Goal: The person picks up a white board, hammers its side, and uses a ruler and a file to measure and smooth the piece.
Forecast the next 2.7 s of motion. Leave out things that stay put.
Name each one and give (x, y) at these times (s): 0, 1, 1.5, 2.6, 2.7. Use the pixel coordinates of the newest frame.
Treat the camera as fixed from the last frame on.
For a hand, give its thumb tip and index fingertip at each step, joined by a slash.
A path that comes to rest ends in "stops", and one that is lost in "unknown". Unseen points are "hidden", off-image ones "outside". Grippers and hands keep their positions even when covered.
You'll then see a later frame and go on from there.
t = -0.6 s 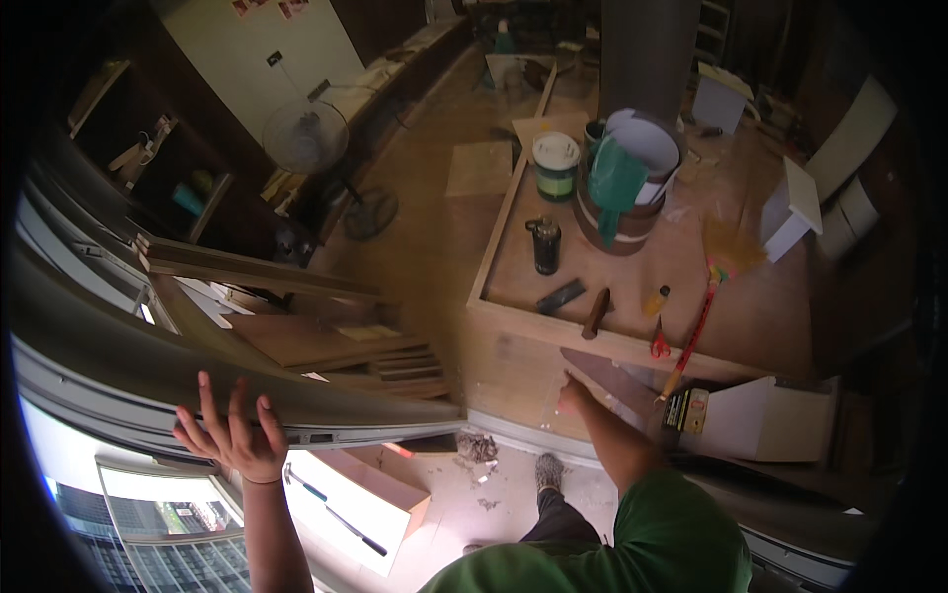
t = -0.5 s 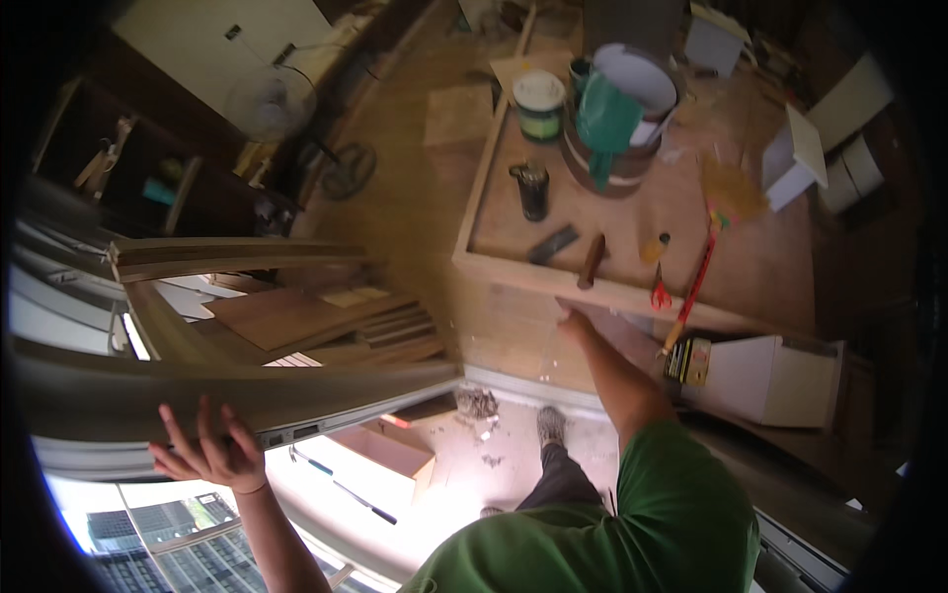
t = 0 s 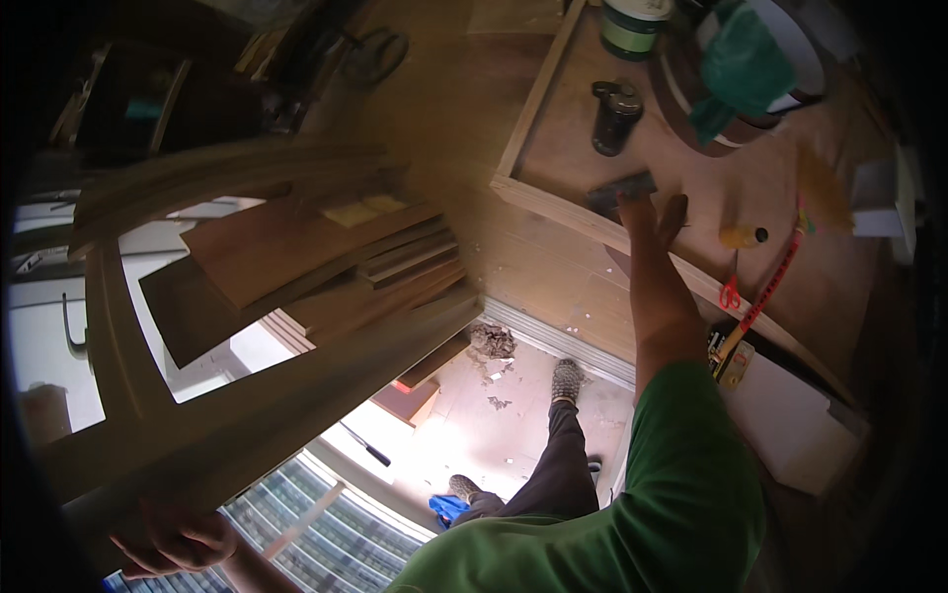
dark rectangular sanding block: (621, 191) (581, 359) (524, 451) (326, 425) (333, 432)
left hand: (167, 504)/(145, 497) (194, 475)/(170, 471) (440, 520)/(442, 517) (409, 459)/(416, 450) (408, 459)/(415, 450)
right hand: (618, 191)/(643, 190) (578, 332)/(579, 328) (514, 437)/(527, 434) (329, 433)/(321, 423) (338, 438)/(330, 429)

